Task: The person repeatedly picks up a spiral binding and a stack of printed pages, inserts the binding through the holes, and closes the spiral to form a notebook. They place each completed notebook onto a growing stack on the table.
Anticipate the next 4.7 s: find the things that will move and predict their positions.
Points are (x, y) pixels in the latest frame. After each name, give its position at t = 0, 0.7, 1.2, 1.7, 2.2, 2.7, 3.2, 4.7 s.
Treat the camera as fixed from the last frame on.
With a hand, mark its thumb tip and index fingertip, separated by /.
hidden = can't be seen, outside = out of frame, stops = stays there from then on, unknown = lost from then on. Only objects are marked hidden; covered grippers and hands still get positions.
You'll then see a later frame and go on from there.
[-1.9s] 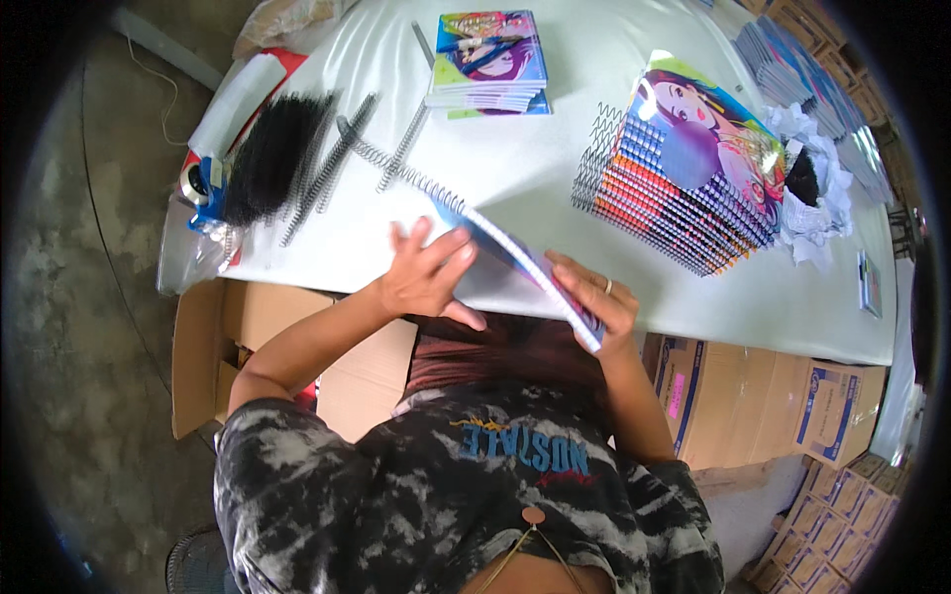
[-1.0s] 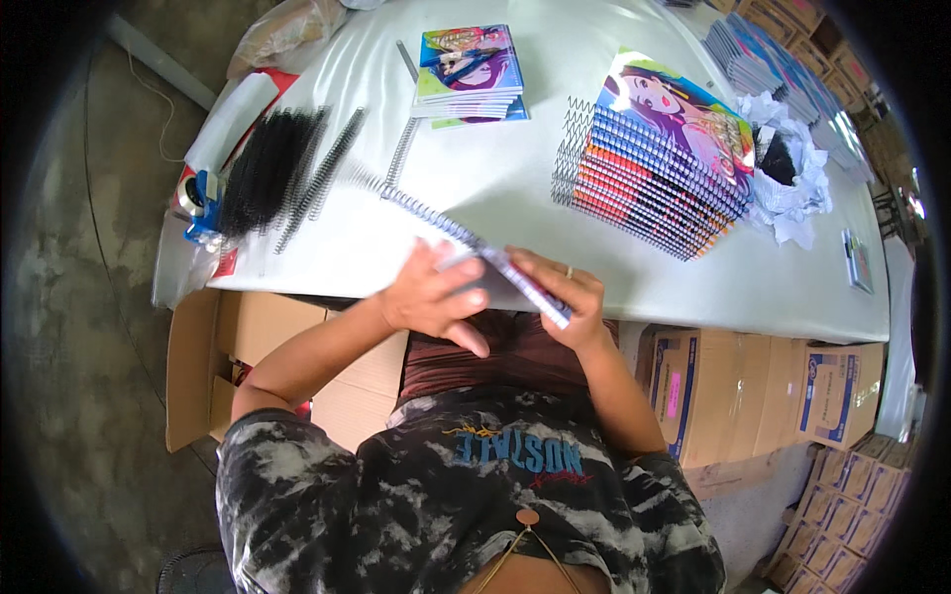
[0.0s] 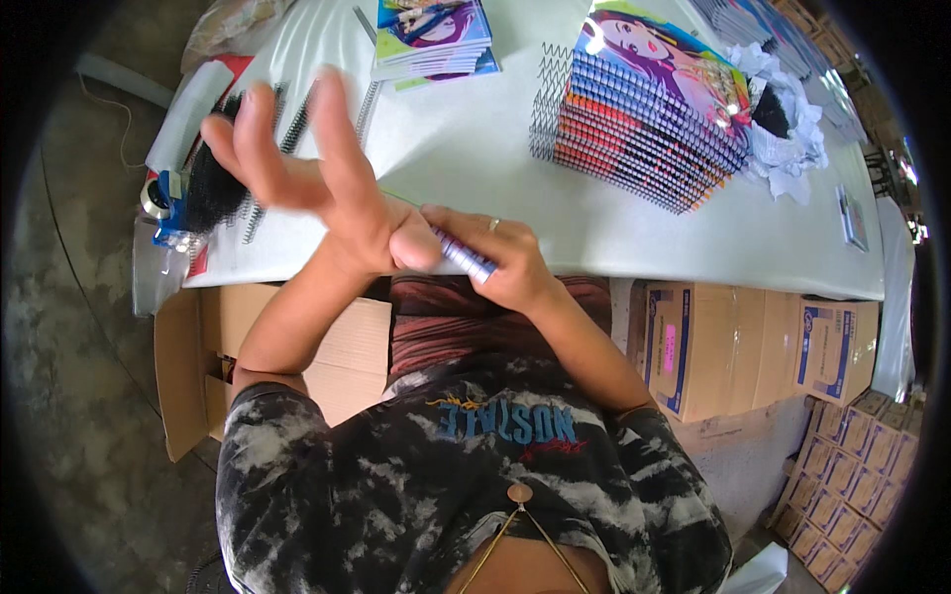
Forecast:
colorful notebook: (438, 238) (416, 208) (452, 227) (661, 16) (652, 66) (654, 66) (668, 65) (668, 65)
black spiral coil: (453, 249) (406, 200) (500, 186) (604, 85) (674, 27) stops
colorful notebook: (431, 21) (431, 21) (431, 21) (431, 21) (431, 21) (430, 16) outside (524, 185)
black spiral coil: (366, 111) (366, 111) (366, 111) (366, 111) (366, 111) (366, 111) (366, 111) (406, 133)
left hand: (493, 329)/(481, 240) (388, 255)/(367, 193) (423, 170)/(423, 152) outside (574, 32)/(563, 59) (475, 37)/(467, 20) outside (402, 132)/(411, 157)
right hand: (459, 248)/(440, 202) (405, 303)/(408, 164) (467, 197)/(485, 173) (813, 148)/(797, 120) (744, 124)/(739, 121) (750, 138)/(743, 134) (694, 159)/(742, 142) (582, 205)/(585, 174)

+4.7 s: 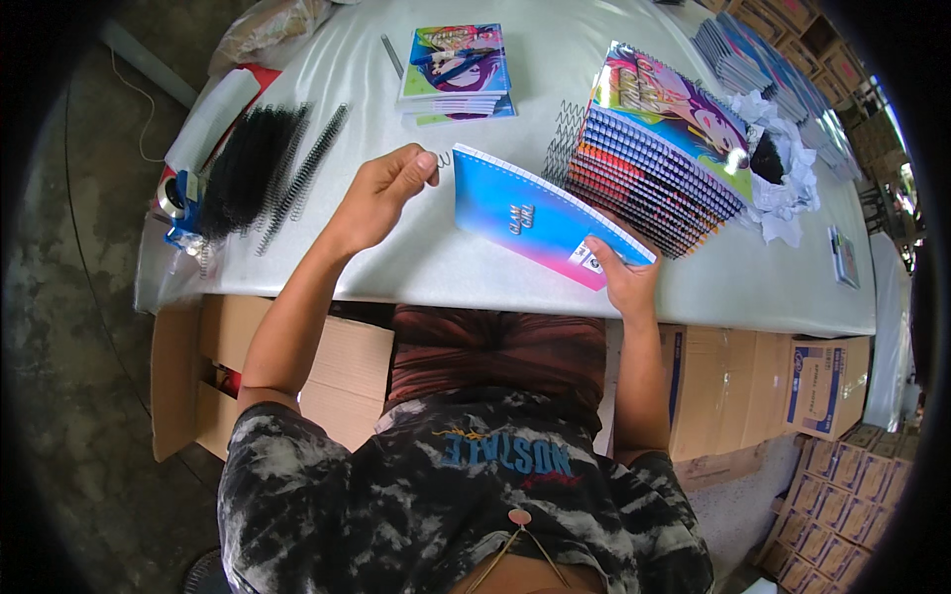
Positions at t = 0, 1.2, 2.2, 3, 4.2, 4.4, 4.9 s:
colorful notebook: (538, 220) (542, 227) (536, 221) (525, 221) (484, 279) (495, 275) (480, 267)
black spiral coil: (431, 160) (361, 180) (370, 187) (395, 157) (378, 209) (370, 200) (397, 199)
left hand: (429, 159)/(433, 184) (445, 162)/(454, 156) (416, 140)/(420, 167) (426, 164)/(435, 141) (450, 284)/(408, 197) (430, 286)/(389, 201) (459, 339)/(439, 242)
right hand: (588, 243)/(593, 213) (586, 250)/(585, 224) (578, 243)/(581, 211) (573, 248)/(568, 226) (515, 300)/(513, 274) (516, 291)/(517, 266) (499, 294)/(497, 264)

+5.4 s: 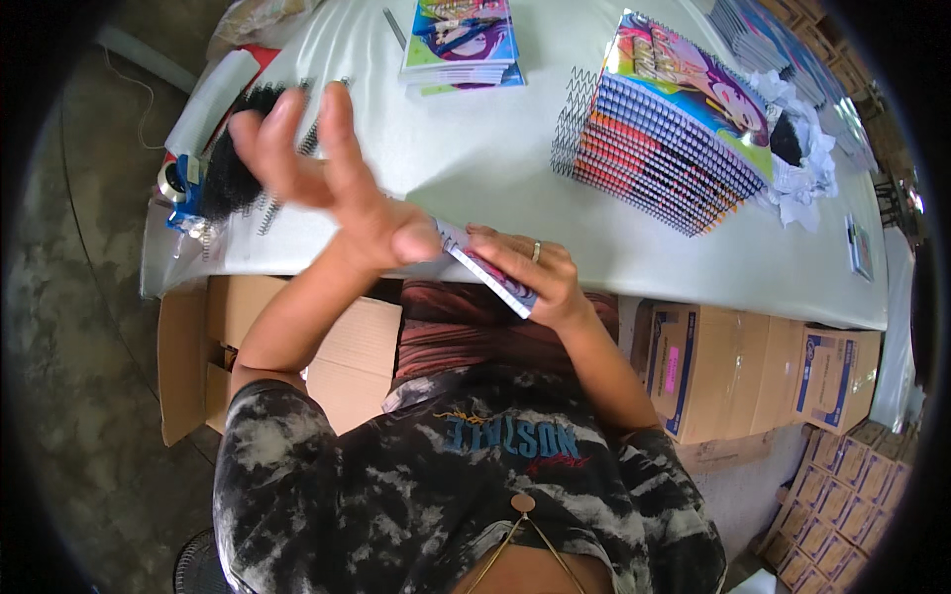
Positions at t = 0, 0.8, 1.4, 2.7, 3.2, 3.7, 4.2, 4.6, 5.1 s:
colorful notebook: (468, 255) (434, 202) (428, 254) (705, 30) (692, 85) (687, 78) stops
black spiral coil: (438, 230) (422, 188) (434, 180) (684, 74) (674, 115) stops
colorful notebook: (461, 33) (461, 33) (461, 33) (461, 33) (461, 33) (467, 25) (415, 170) (503, 216) (507, 220)
black spiral coil: (307, 150) (307, 150) (307, 150) (307, 150) (307, 150) (307, 150) (307, 150) (307, 150) (299, 129)
left hand: (476, 304)/(467, 231) (509, 336)/(480, 238) (395, 193)/(393, 188) outside (576, 46)/(571, 46) (449, 55)/(452, 43) (237, 177)/(244, 144) (435, 219)/(439, 189) (306, 129)/(295, 131)
right hand: (490, 267)/(482, 235) (475, 256)/(478, 200) (419, 203)/(421, 185) (791, 132)/(798, 126) (758, 167)/(767, 161) (660, 247)/(680, 228) (570, 240)/(597, 151) (545, 240)/(546, 211) (564, 232)/(563, 199)

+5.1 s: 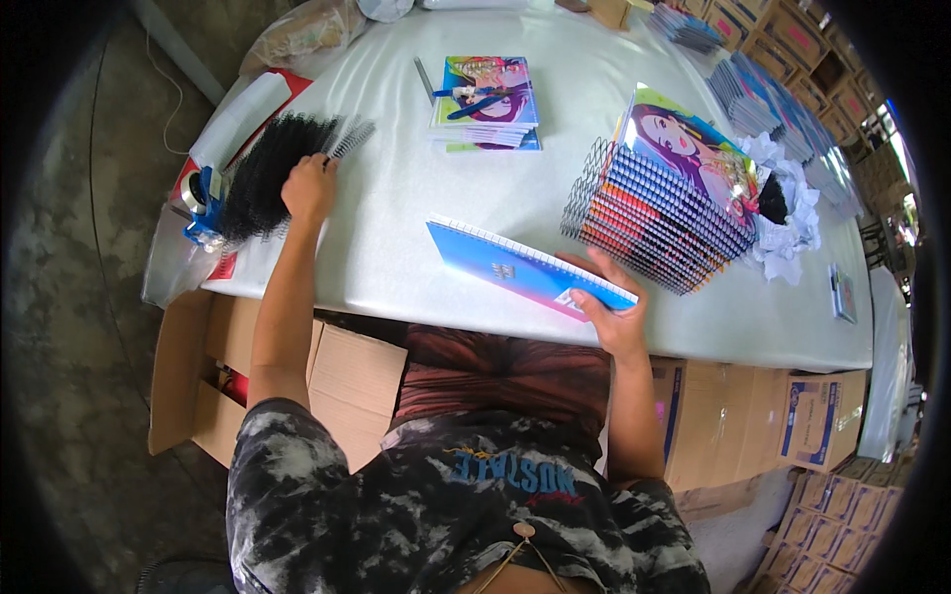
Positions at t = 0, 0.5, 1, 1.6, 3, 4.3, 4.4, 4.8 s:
colorful notebook: (528, 275) (542, 246) (540, 244) (537, 256) (493, 296) (495, 287) (479, 254) (471, 248)
black spiral coil: (330, 160) (376, 163) (422, 184) (436, 187) (418, 246) (430, 225) (464, 235) (473, 249)
left hand: (336, 162)/(323, 161) (385, 171)/(398, 166) (439, 176)/(436, 195) (449, 190)/(463, 162) (472, 335)/(454, 249) (515, 357)/(506, 247) (506, 379)/(518, 300) (524, 365)/(513, 280)
right hand: (575, 289)/(576, 259) (586, 271)/(590, 241) (584, 268)/(585, 241) (578, 285)/(572, 255) (519, 313)/(519, 284) (513, 306)/(509, 273) (520, 298)/(519, 261) (507, 305)/(508, 266)

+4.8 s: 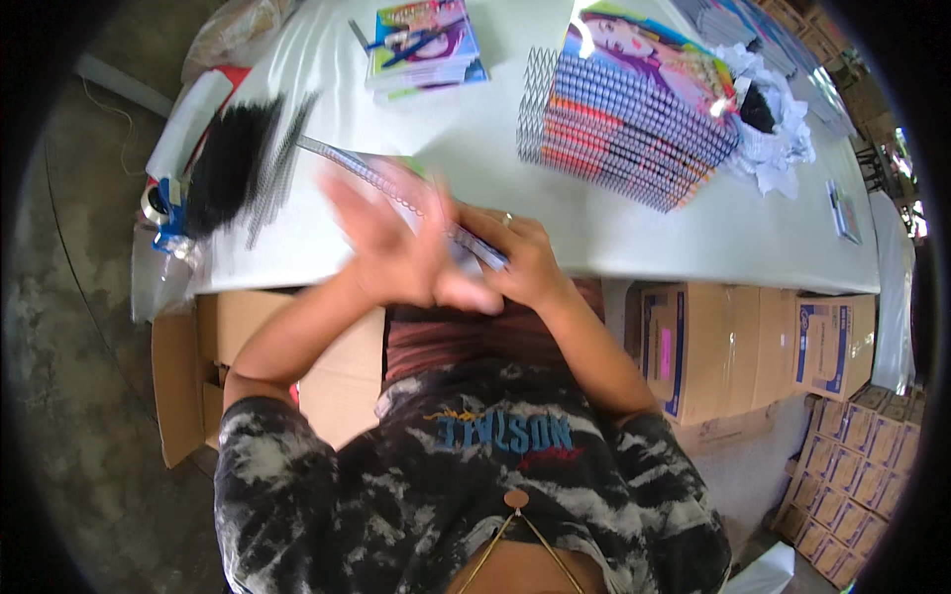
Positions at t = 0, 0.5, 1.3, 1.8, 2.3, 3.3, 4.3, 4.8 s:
colorful notebook: (409, 193) (462, 157) (457, 182) (646, 58) (640, 58) (650, 52) stops
black spiral coil: (401, 193) (415, 128) (520, 141) (655, 22) (656, 23) (653, 15) stops
colorful notebook: (423, 37) (423, 37) (423, 37) (423, 37) (423, 37) (448, 196) (493, 174) (494, 172)
black spiral coil: hidden hidden hidden hidden hidden (250, 141) (261, 133) (358, 134)
left hand: (490, 308)/(447, 217) (354, 250)/(352, 190) (381, 143)/(381, 115) (581, 23)/(561, 17) (517, 12)/(506, 24) (317, 183)/(299, 142) (272, 114)/(260, 120) (364, 122)/(367, 152)
right hand: (461, 247)/(450, 204) (371, 280)/(346, 162) (497, 143)/(539, 114) (762, 120)/(744, 98) (733, 118)/(729, 115) (523, 199)/(534, 159) (540, 189)/(537, 155) (542, 184)/(537, 156)

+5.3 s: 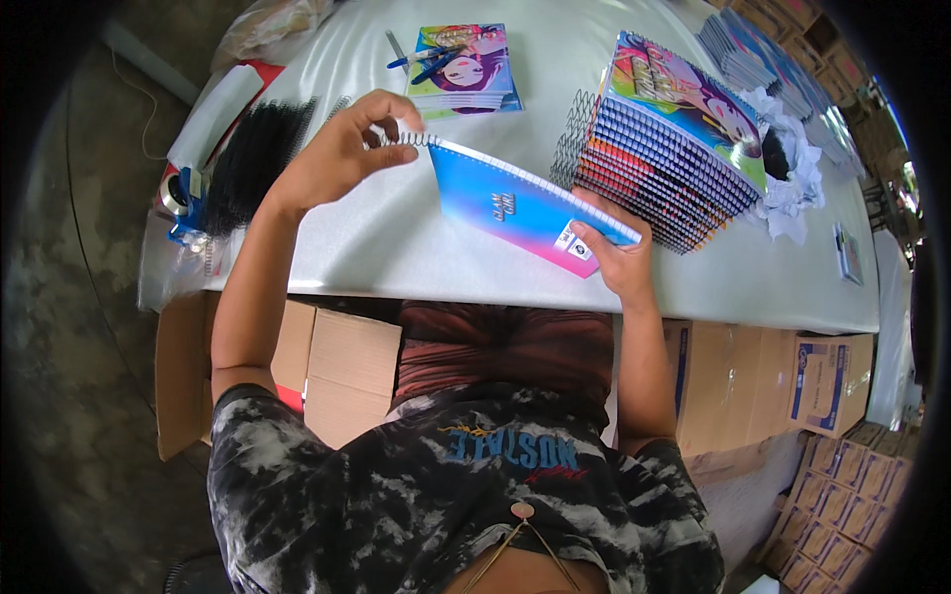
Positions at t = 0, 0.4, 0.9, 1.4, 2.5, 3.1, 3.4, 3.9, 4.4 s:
colorful notebook: (525, 208) (516, 215) (509, 227) (510, 222) (507, 227) (477, 253) (477, 274) (476, 272) (479, 255)
black spiral coil: (389, 141) (404, 153) (403, 172) (396, 167) (384, 169) (373, 188) (379, 206) (365, 208) (407, 197)
left hand: (421, 137)/(414, 141) (426, 153)/(428, 136) (426, 179)/(417, 162) (416, 178)/(421, 151) (409, 179)/(407, 163) (418, 222)/(327, 138) (453, 318)/(419, 234) (452, 298)/(406, 207) (475, 314)/(457, 228)
right hand: (575, 225)/(570, 198) (567, 239)/(560, 210) (561, 251)/(550, 220) (559, 246)/(548, 215) (557, 249)/(546, 221) (525, 277)/(522, 244) (514, 292)/(512, 260) (503, 288)/(500, 257) (510, 269)/(503, 239)

